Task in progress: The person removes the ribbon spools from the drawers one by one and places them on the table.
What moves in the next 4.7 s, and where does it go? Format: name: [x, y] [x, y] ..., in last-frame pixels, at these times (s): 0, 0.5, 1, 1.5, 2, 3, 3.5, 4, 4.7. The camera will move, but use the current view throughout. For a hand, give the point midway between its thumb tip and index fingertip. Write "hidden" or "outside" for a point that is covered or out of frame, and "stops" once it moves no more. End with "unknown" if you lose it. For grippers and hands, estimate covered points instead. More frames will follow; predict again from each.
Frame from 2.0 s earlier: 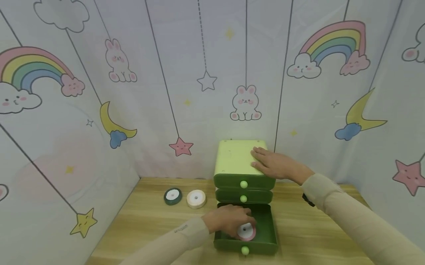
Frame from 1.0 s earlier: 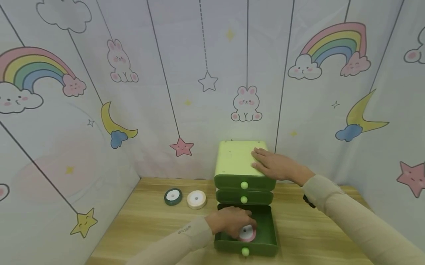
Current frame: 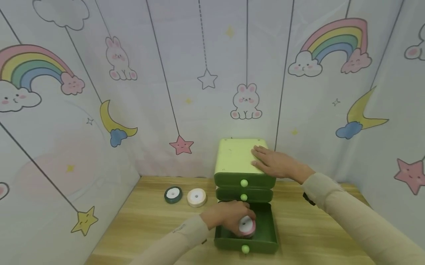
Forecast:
pink ribbon spool: [246, 226] [246, 219] [240, 215] [221, 208] [196, 198] [180, 209] [178, 214] stops
left hand: [245, 227] [246, 219] [241, 215] [222, 208] [198, 199] [181, 208] [179, 213] stops

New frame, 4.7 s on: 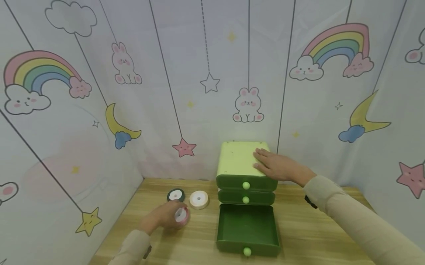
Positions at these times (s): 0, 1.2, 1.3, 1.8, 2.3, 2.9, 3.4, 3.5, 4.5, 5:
left hand: [181, 215] [201, 219] [204, 221] [217, 234] [226, 244] [237, 257] [248, 263] [249, 264] [250, 259] [250, 257]

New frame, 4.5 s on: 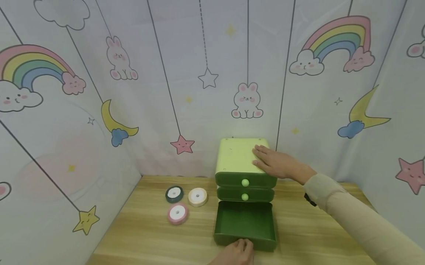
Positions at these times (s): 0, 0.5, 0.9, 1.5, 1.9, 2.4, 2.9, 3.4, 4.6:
green drawer with round knob: [245, 226] [246, 226] [246, 223] [247, 220] [247, 217] [246, 213] [245, 211] stops
left hand: [250, 257] [249, 254] [246, 239] [245, 230] [244, 222] [242, 217] [241, 214] [241, 210] [240, 208]

